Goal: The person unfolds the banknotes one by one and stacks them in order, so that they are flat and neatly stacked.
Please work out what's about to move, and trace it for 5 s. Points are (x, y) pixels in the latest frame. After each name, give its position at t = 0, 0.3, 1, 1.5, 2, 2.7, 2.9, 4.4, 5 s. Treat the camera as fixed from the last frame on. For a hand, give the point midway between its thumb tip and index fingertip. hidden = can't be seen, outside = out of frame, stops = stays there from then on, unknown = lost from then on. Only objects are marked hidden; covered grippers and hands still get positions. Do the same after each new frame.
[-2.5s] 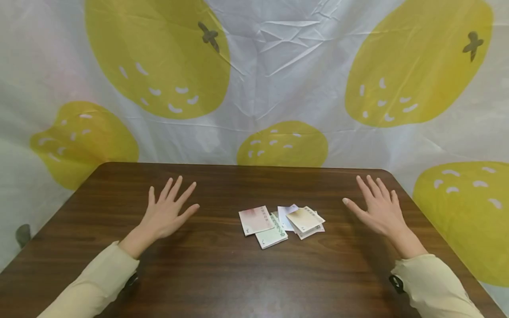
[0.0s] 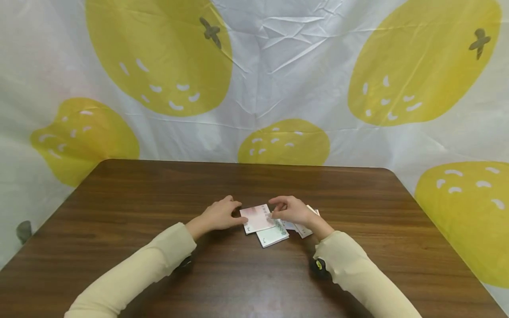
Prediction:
pink 100 banknote: (257, 218) (257, 218) (256, 217) (257, 218) (259, 210) (261, 199) (264, 200) (268, 220) (268, 226)
left hand: (248, 209) (250, 212) (248, 215) (249, 212) (246, 203) (247, 201) (249, 204) (262, 204) (257, 204)
right hand: (273, 207) (270, 207) (269, 207) (269, 204) (271, 200) (280, 198) (282, 199) (283, 210) (291, 211)

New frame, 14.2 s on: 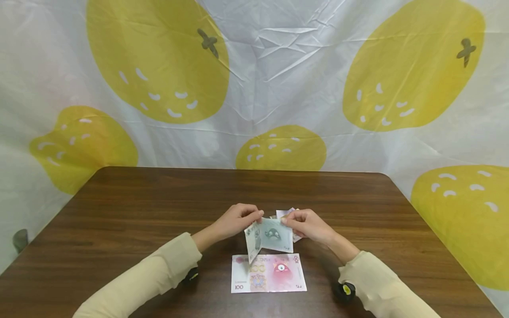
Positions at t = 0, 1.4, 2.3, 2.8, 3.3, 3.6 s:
green 50 banknote: (266, 237) (269, 262) (268, 269) stops
left hand: (264, 215) (251, 242) (249, 249) (248, 251) (248, 251) (250, 247)
right hand: (285, 221) (296, 242) (298, 253) (296, 255) (297, 253) (297, 248)

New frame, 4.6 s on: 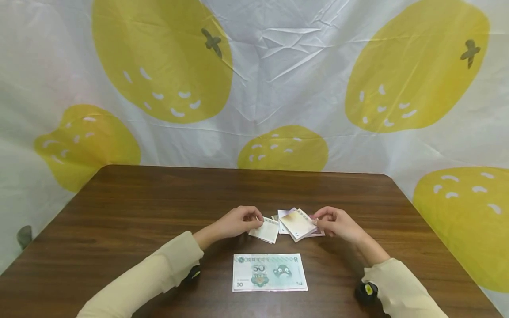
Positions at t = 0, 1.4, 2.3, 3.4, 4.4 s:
tan 20 banknote: (297, 223) (297, 223) (293, 226) (287, 222) (284, 235)
left hand: (265, 220) (283, 214) (282, 215) stops
right hand: (314, 217) (310, 220) (306, 220) (303, 218) (299, 224)

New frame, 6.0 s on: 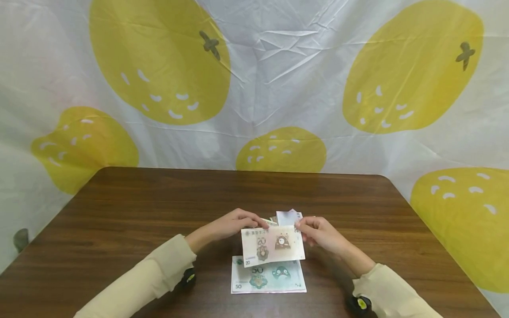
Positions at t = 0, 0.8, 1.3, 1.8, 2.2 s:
tan 20 banknote: (272, 245) (269, 258) (271, 261) (267, 268) (267, 271)
left hand: (264, 222) (263, 236) (252, 241) (248, 248) (247, 250)
right hand: (297, 226) (296, 236) (295, 237) (292, 243) (292, 248)

